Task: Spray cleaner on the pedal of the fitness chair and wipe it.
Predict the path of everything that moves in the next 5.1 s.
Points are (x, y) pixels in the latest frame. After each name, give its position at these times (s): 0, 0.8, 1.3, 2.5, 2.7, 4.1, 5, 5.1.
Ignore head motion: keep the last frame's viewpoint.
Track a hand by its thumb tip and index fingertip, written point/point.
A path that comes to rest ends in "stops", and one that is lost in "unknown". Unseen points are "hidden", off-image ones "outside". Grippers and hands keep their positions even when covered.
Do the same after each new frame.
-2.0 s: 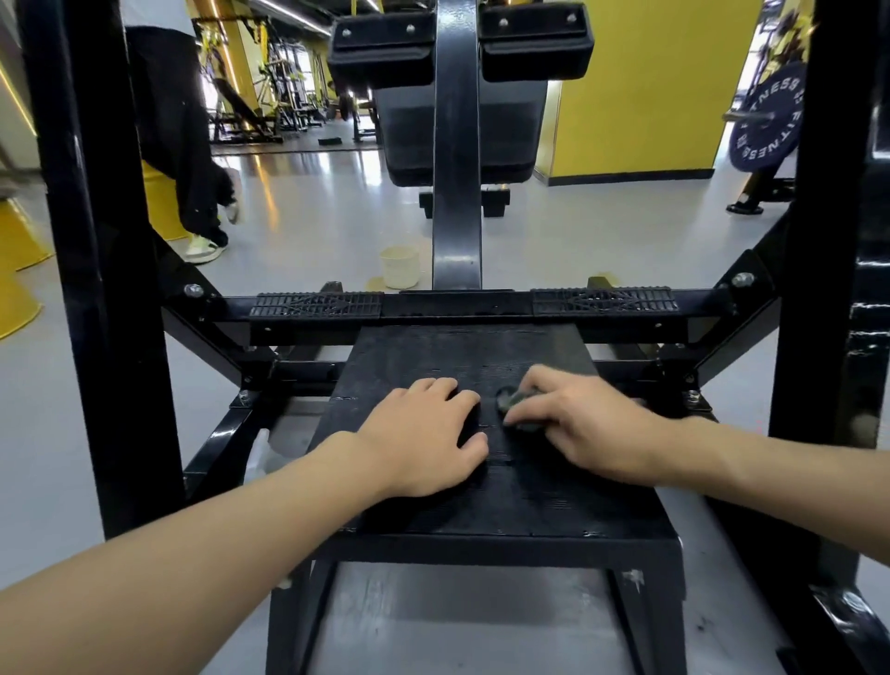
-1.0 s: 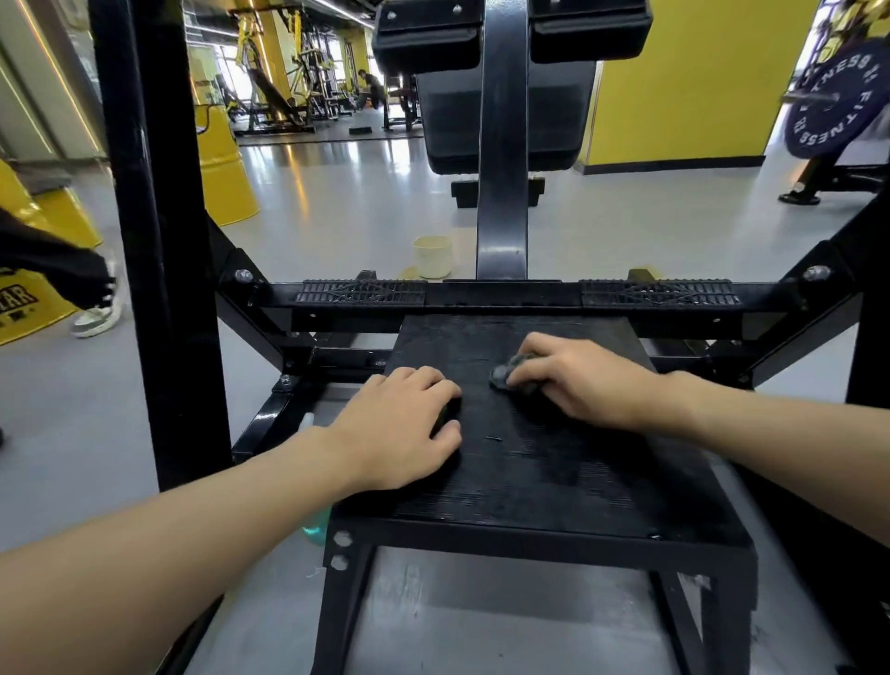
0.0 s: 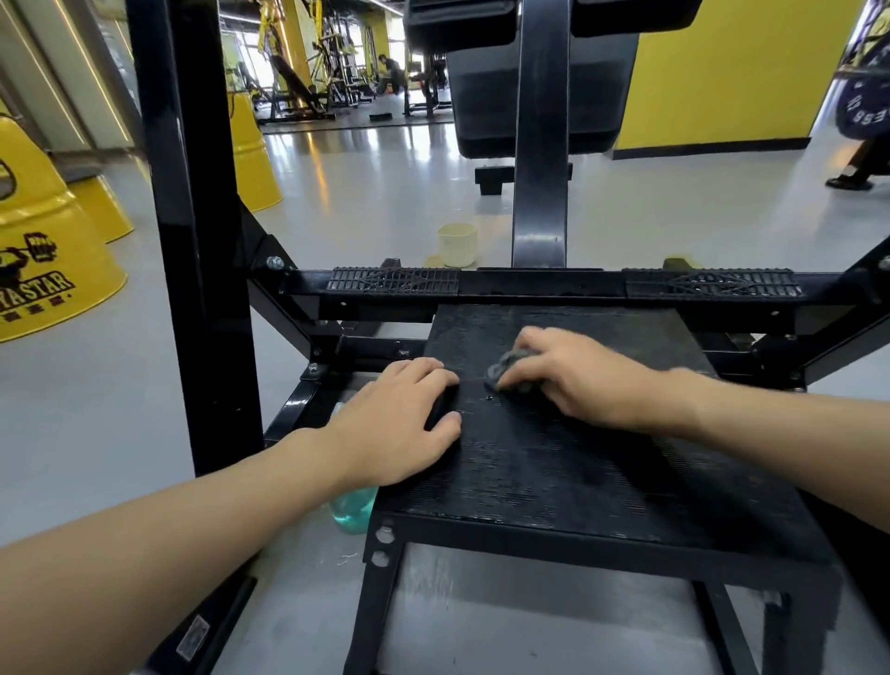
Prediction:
small gray cleaning cloth: (506, 370) (462, 369) (457, 341) (415, 417) (452, 379) (515, 388) (569, 441) (576, 430)
left hand: (461, 414)/(456, 377) (438, 409)/(431, 360) (424, 409)/(418, 361) (372, 431)/(391, 385) (373, 428)/(400, 384) (442, 411)/(459, 390) (500, 414)/(516, 400) (506, 415)/(526, 397)
right hand: (538, 382)/(498, 384) (491, 384)/(457, 386) (476, 351)/(442, 350) (443, 444)/(401, 447) (484, 395)/(439, 395) (536, 415)/(496, 411) (606, 484)/(555, 468) (624, 465)/(567, 451)

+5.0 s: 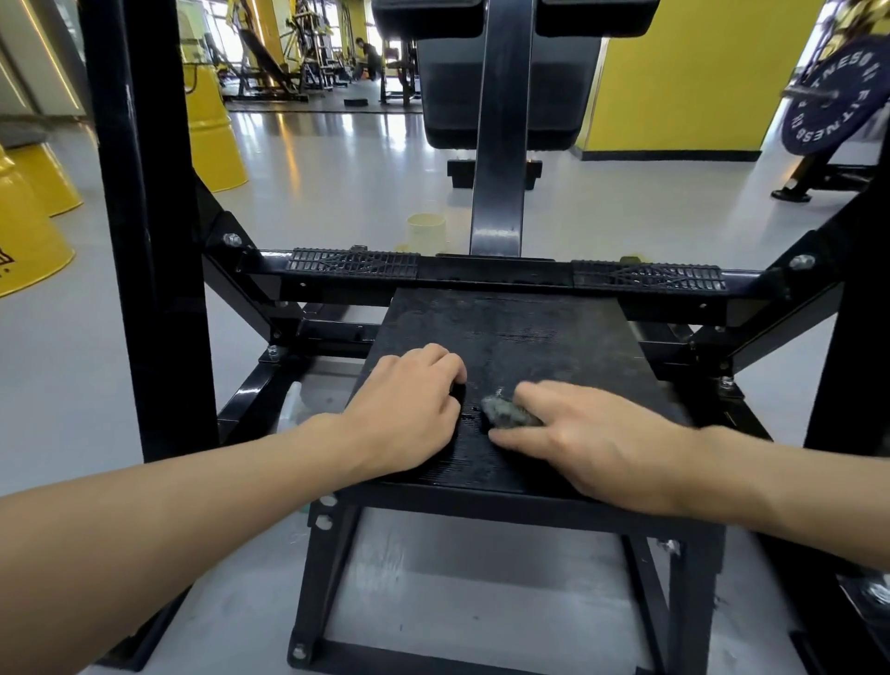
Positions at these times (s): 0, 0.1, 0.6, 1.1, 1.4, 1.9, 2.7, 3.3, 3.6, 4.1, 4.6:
small gray cleaning cloth: (506, 412) (513, 402) (584, 358) (600, 379) (629, 367) (630, 404) (626, 459) (592, 413) (564, 423) (502, 410) (434, 453)
left hand: (446, 388)/(462, 376) (451, 389)/(472, 373) (499, 396)/(519, 384) (515, 400)/(533, 389) (526, 405)/(547, 395) (543, 413)/(560, 399) (545, 415)/(560, 402) (528, 428)/(551, 410) (494, 426)/(517, 411) (406, 425)/(436, 403) (357, 410)/(402, 393)
right hand: (536, 450)/(493, 437) (553, 433)/(506, 422) (618, 383)/(574, 366) (645, 421)/(592, 395) (678, 401)/(611, 372) (690, 442)/(619, 420) (650, 483)/(618, 465) (609, 410)/(576, 398) (577, 423)/(546, 417) (515, 399)/(491, 398) (446, 440)/(422, 437)

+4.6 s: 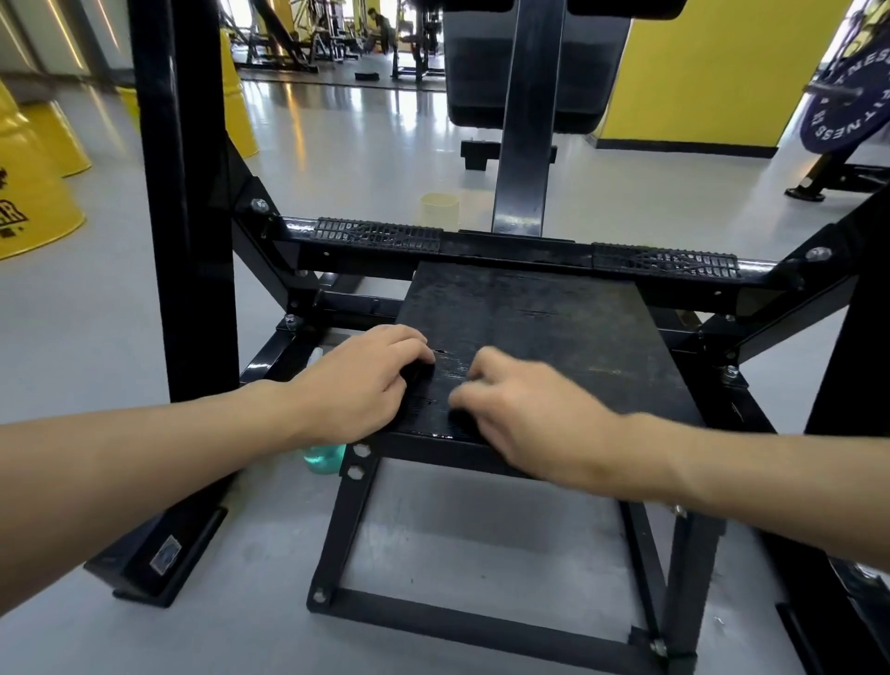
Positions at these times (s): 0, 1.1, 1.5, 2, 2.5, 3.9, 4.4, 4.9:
small gray cleaning cloth: (462, 413) (418, 328) (430, 269) (402, 378) (505, 269) (590, 387) (598, 279) (443, 284)
left hand: (387, 372)/(429, 359) (353, 332)/(384, 313) (359, 330)/(383, 303) (367, 314)/(395, 303) (378, 316)/(408, 316) (520, 330)/(550, 329) (458, 324)/(483, 322) (403, 315)/(417, 288)
right hand: (474, 402)/(450, 398) (422, 331)/(396, 326) (436, 275)/(416, 264) (443, 394)/(403, 401) (532, 272)/(504, 267) (644, 414)/(592, 413) (631, 285)/(612, 281) (463, 307)/(443, 305)

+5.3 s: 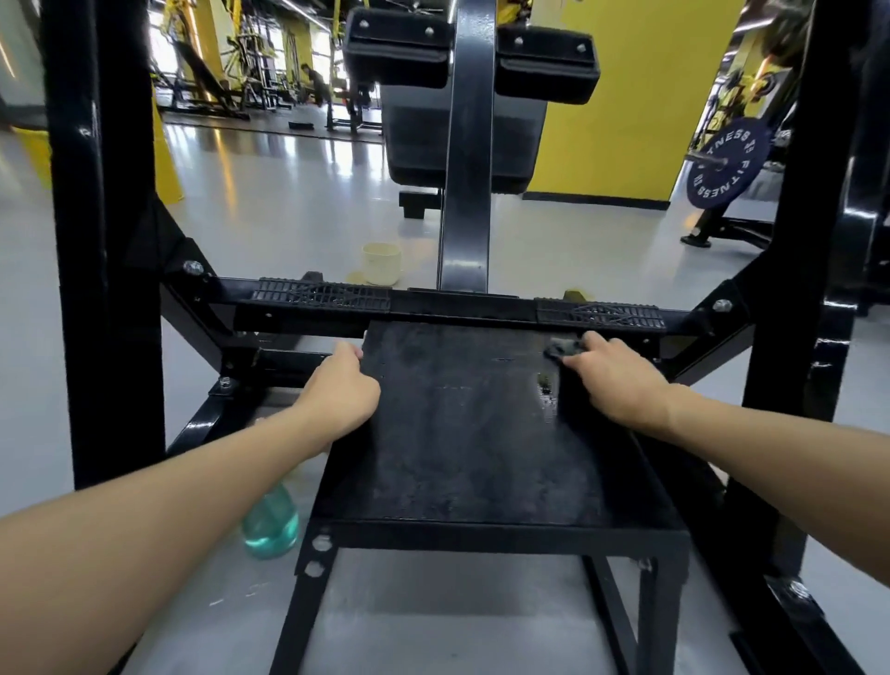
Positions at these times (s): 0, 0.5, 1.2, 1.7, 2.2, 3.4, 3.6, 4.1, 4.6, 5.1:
small gray cleaning cloth: (563, 349) (354, 372) (501, 384) (277, 402) (274, 398) (316, 341) (317, 342) (354, 310) (404, 291) (365, 289)
teal spray bottle with white nozzle: (268, 518) (268, 518) (268, 518) (268, 518) (261, 507) (214, 382) (207, 376) (241, 340) (260, 346) (208, 342)
left hand: (359, 391)/(366, 368) (327, 360)/(347, 374) (344, 353)/(359, 363) (230, 393)/(252, 398) (265, 477)/(236, 473) (263, 298)/(278, 304) (254, 289)/(267, 283) (295, 267)/(298, 292) (327, 280)/(332, 294) (250, 266)/(247, 283)
right hand: (596, 373)/(567, 363) (376, 412)/(352, 398) (513, 421)/(498, 415) (296, 414)/(270, 408) (294, 393)/(262, 399) (336, 372)/(310, 355) (336, 373)/(310, 360) (357, 342)/(339, 310) (418, 292)/(416, 275) (370, 300)/(366, 282)

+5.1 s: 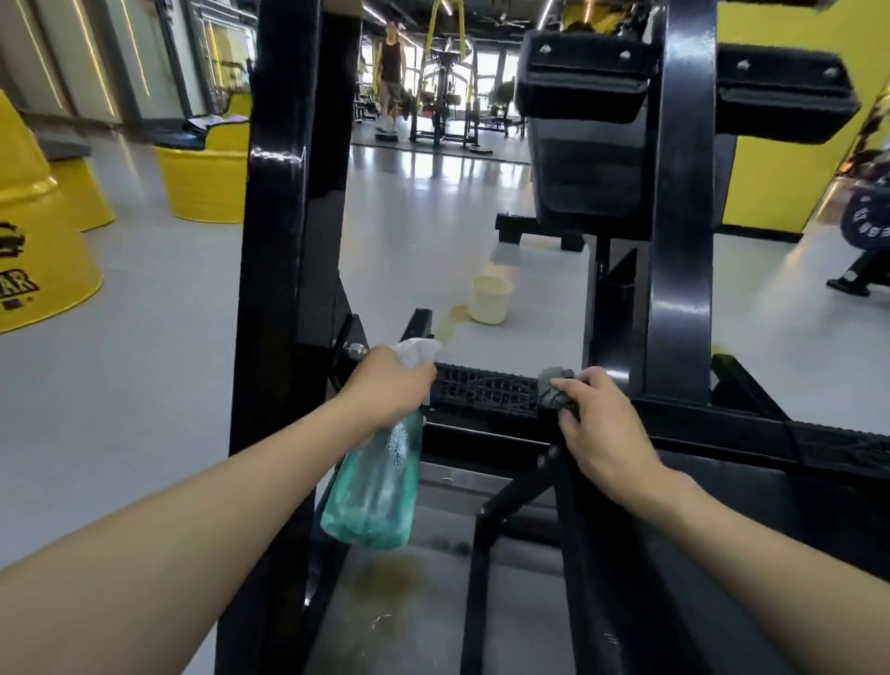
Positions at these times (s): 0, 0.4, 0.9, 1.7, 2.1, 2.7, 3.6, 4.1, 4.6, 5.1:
small gray cleaning cloth: (556, 390) (425, 358) (577, 393) (571, 388) (418, 359) (511, 391) (420, 355) (642, 390) outside outside
teal spray bottle with white nozzle: (381, 463) (369, 468) (386, 469) (396, 463) (391, 467) (386, 468) (380, 476) (499, 464) (870, 477) outside
left hand: (433, 364)/(423, 380) (414, 370)/(422, 375) (418, 374)/(430, 378) (408, 368)/(413, 367) (404, 371)/(418, 352) (404, 372)/(416, 362) (414, 384)/(427, 355) (560, 375)/(568, 389) (881, 410)/outside outside
right hand: (566, 408)/(555, 379) (435, 405)/(416, 398) (589, 427)/(576, 417) (578, 418)/(568, 407) (423, 394)/(411, 382) (509, 402)/(506, 405) (413, 395)/(409, 394) (659, 402)/(631, 395) outside outside

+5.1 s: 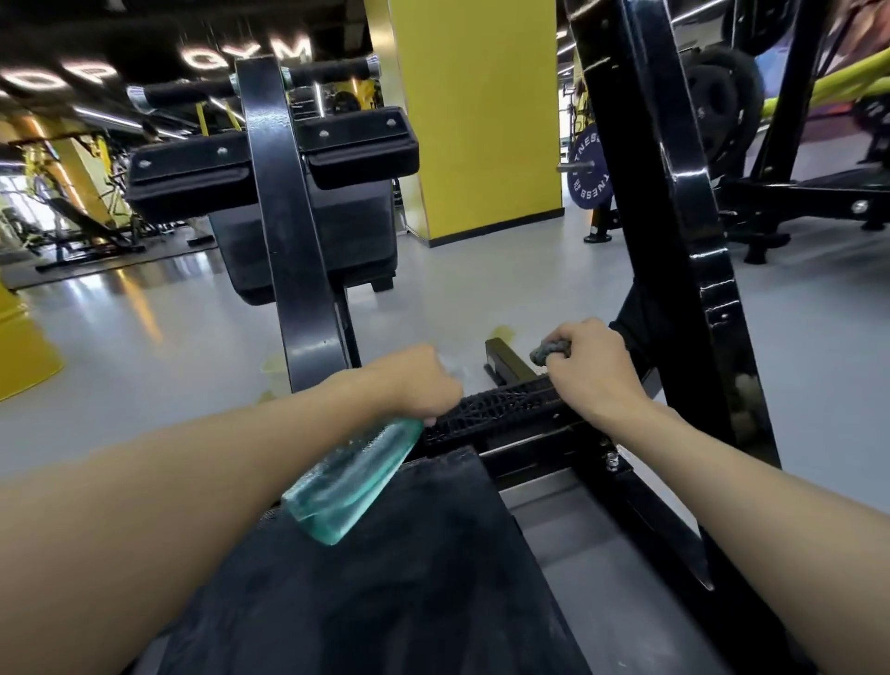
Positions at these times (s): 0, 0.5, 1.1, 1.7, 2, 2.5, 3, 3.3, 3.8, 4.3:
small gray cleaning cloth: (549, 349) (583, 361) (545, 380) (503, 384) (466, 397) (535, 379) (463, 398) (507, 380) (562, 375) (456, 410)
teal spray bottle with white nozzle: (360, 470) (451, 451) (335, 489) (326, 493) (329, 494) (332, 495) stops
left hand: (441, 385)/(442, 400) (512, 369)/(513, 385) (380, 417)/(388, 415) (370, 419)/(370, 404) (370, 419)/(369, 405) (371, 419)/(370, 397) (373, 420)/(375, 409) stops
right hand: (563, 351)/(540, 350) (594, 362)/(573, 359) (550, 393)/(544, 381) (530, 410)/(510, 390) (475, 415)/(464, 399) (555, 401)/(547, 391) (490, 411)/(468, 400) (516, 406)/(500, 389) (578, 403)/(570, 394) (476, 426)/(455, 421)

